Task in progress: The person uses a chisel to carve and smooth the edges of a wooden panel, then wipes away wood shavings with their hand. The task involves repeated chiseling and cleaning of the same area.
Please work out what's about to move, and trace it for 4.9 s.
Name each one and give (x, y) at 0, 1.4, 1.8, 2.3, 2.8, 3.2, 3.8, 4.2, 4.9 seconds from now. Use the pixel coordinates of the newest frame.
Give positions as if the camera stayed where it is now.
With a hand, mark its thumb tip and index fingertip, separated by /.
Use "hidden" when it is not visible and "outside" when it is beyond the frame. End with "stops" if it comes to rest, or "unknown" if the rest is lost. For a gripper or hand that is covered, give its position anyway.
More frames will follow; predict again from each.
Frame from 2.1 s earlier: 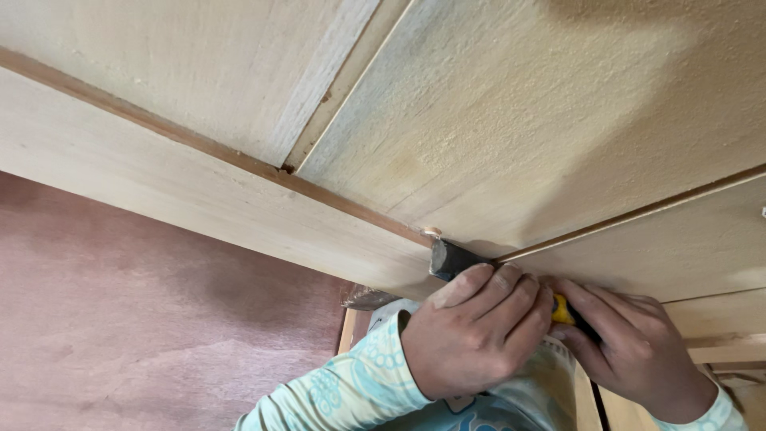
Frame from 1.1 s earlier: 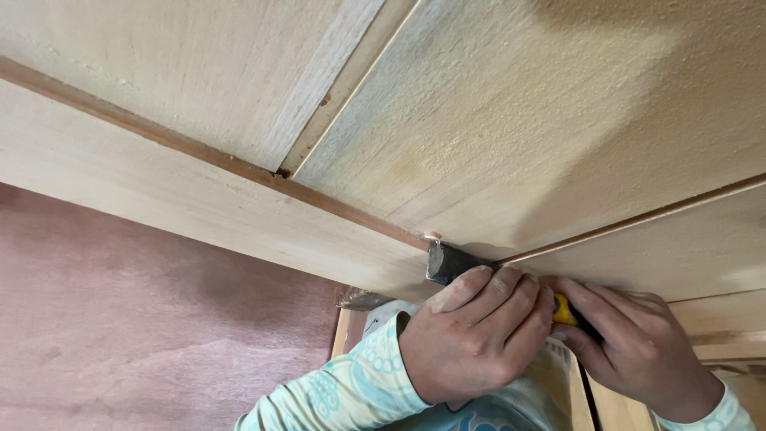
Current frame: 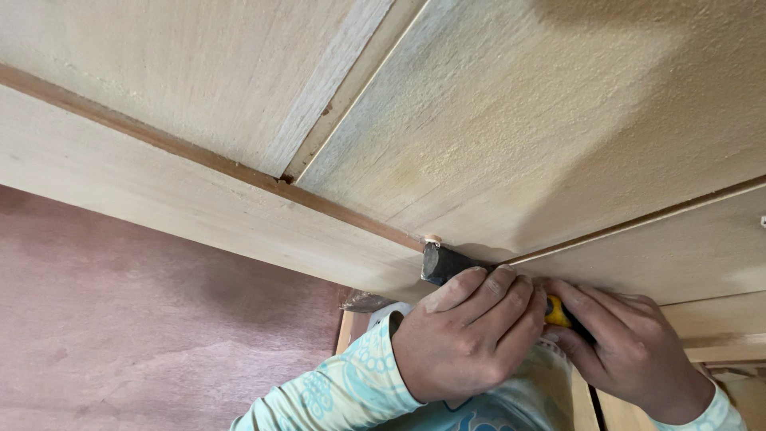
chisel with yellow and black handle: (527, 298) (514, 298) (523, 293) (519, 294) (519, 292) (515, 291) (503, 288) (502, 285) (484, 286)
left hand: (518, 330)/(535, 291) (507, 331)/(521, 289) (513, 325)/(531, 287) (512, 320)/(528, 287) (514, 320)/(527, 284) (514, 317)/(526, 283) (506, 312)/(514, 277) (503, 309)/(510, 278) (476, 315)/(488, 283)
right hand: (551, 326)/(558, 279) (536, 326)/(546, 282) (548, 323)/(555, 275) (545, 323)/(553, 276) (542, 322)/(551, 274) (542, 322)/(550, 275) (529, 318)/(538, 270) (531, 317)/(537, 268) (516, 315)/(520, 266)

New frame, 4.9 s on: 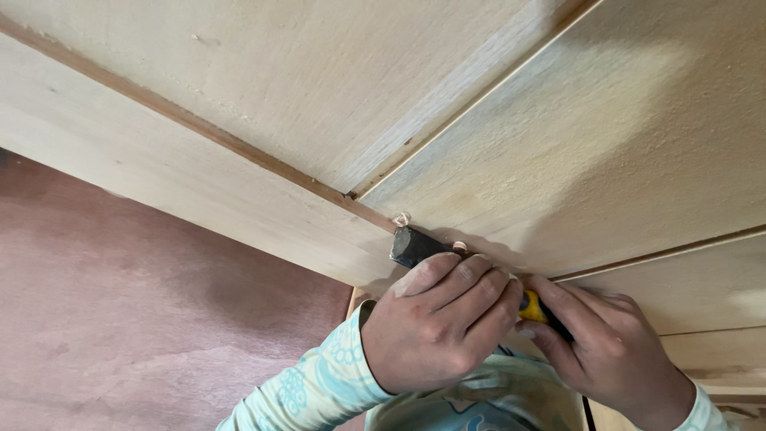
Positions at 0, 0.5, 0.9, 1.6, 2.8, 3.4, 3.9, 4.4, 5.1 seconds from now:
chisel with yellow and black handle: (503, 292) (491, 295) (473, 285) (535, 280) (542, 309) (525, 297) (504, 285) (468, 267) (461, 258)
left hand: (497, 316)/(511, 286) (482, 317)/(497, 286) (465, 314)/(478, 281) (342, 201)/(322, 185) (203, 185)/(110, 145) (205, 181)/(111, 142) (200, 183)/(98, 142) (191, 184)/(79, 136) (185, 178)/(69, 126)
right hand: (530, 325)/(536, 277) (517, 325)/(522, 276) (499, 322)/(509, 272) (541, 310)/(559, 271) (554, 337)/(569, 297) (540, 329)/(550, 285) (518, 317)/(530, 270) (481, 300)/(493, 254) (476, 296)/(489, 247)

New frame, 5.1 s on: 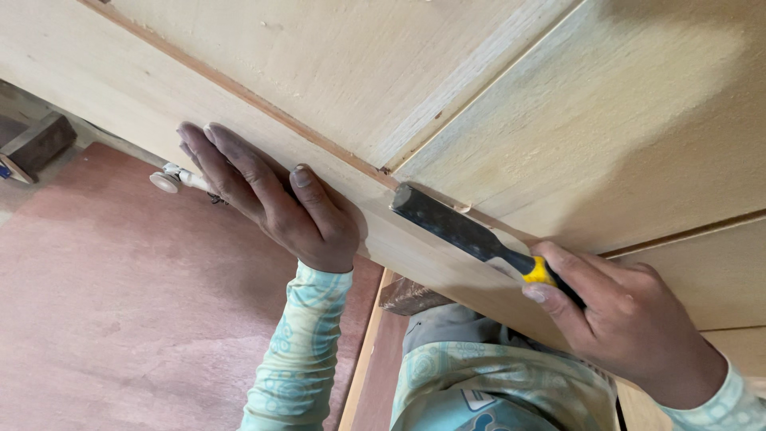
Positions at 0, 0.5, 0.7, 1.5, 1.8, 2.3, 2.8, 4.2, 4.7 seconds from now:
chisel with yellow and black handle: (515, 259) (516, 256) (540, 276) (593, 300) (566, 284) outside outside stops
folded piece of dark red sandpaper: outside outside outside outside outside outside outside (458, 230) (549, 295)
left hand: (287, 172)/(210, 128) (288, 172)/(212, 125) (289, 173)/(215, 128) (294, 169)/(222, 125) (291, 167)/(221, 125) (281, 169)/(212, 132) (310, 180)/(245, 146) (304, 143)/(226, 101) (301, 141)/(223, 93)
right hand: (530, 294)/(542, 248) (536, 293)/(547, 249) (551, 309)/(563, 258) (588, 327)/(602, 283) (569, 312)/(580, 269) (722, 245)/outside outside (461, 219)/(466, 228) (541, 278)/(550, 269)

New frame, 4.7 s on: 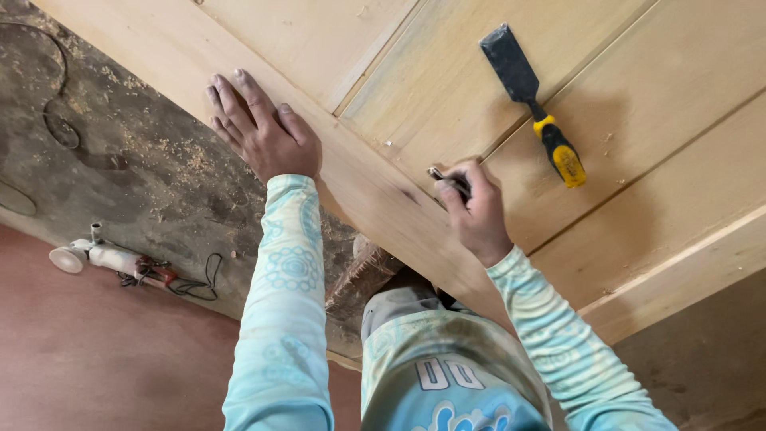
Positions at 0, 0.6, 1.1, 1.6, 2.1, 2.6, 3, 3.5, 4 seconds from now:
folded piece of dark red sandpaper: (448, 181) (393, 164) (409, 174) (396, 155) (385, 156) (344, 130) (356, 137) (387, 158) (375, 149)
right hand: (443, 180)/(447, 175) (391, 173)/(388, 150) (400, 178)/(403, 161) (386, 154)/(388, 153) (370, 146)/(369, 146) (341, 129)/(345, 128) (354, 138)/(354, 139) (381, 151)/(384, 153) (370, 138)/(374, 142)

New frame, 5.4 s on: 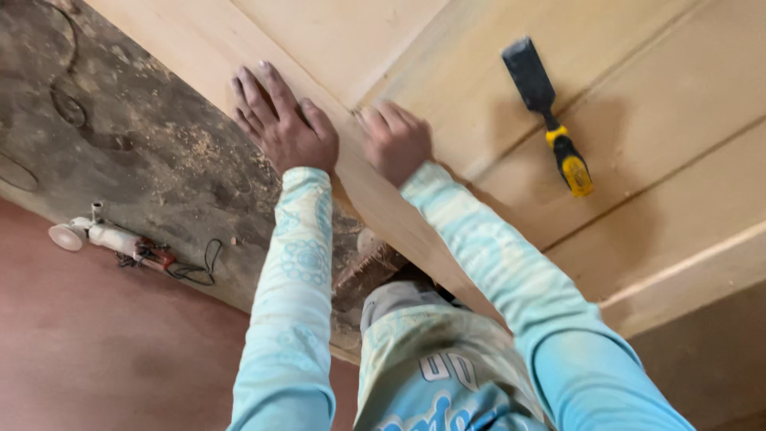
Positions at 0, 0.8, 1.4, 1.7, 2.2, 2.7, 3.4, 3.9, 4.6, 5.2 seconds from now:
folded piece of dark red sandpaper: (365, 121) (452, 203) (457, 209) (443, 190) (408, 160) (379, 130) (420, 171) (429, 183) (403, 166) (387, 164)
right hand: (380, 136)/(380, 138) (431, 193)/(440, 200) (451, 205)/(455, 208) (435, 189)/(443, 192) (402, 162)/(413, 161) (375, 131)/(384, 129) (411, 164)/(422, 165) (410, 179)/(428, 181) (397, 168)/(395, 163) (391, 167)/(390, 166)

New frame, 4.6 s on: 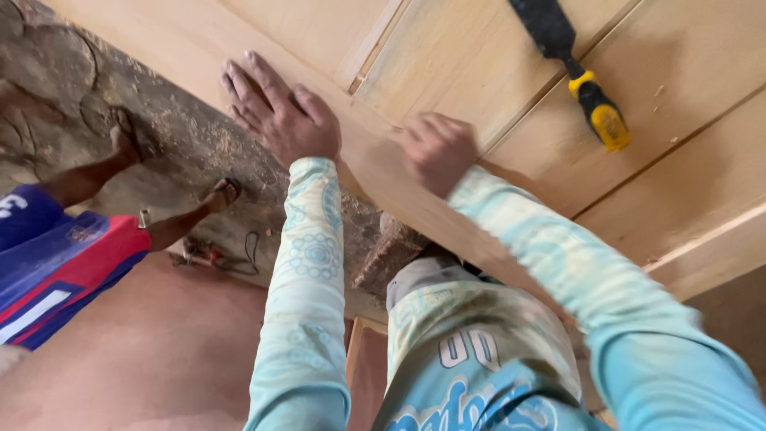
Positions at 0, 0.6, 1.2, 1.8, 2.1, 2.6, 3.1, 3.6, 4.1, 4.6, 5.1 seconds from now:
folded piece of dark red sandpaper: (409, 134) (392, 133) (363, 92) (409, 136) (432, 157) (410, 137) (402, 131) (420, 152) (353, 105) (351, 96) (501, 162)
left hand: (293, 90)/(243, 53) (290, 91)/(241, 51) (286, 87)/(237, 53) (286, 91)/(233, 57) (281, 90)/(232, 55) (283, 81)/(232, 45) (279, 83)/(227, 43) (271, 82)/(223, 46) (265, 80)/(212, 47) (280, 85)/(228, 52) (281, 80)/(228, 43)
right hand: (403, 137)/(400, 132) (397, 136)/(395, 135) (375, 123)/(371, 113) (409, 147)/(403, 135) (418, 153)/(418, 148) (404, 135)/(411, 133) (389, 125)/(397, 132) (413, 153)/(417, 152) (371, 119)/(369, 114) (370, 130)/(362, 117) (487, 151)/(496, 153)

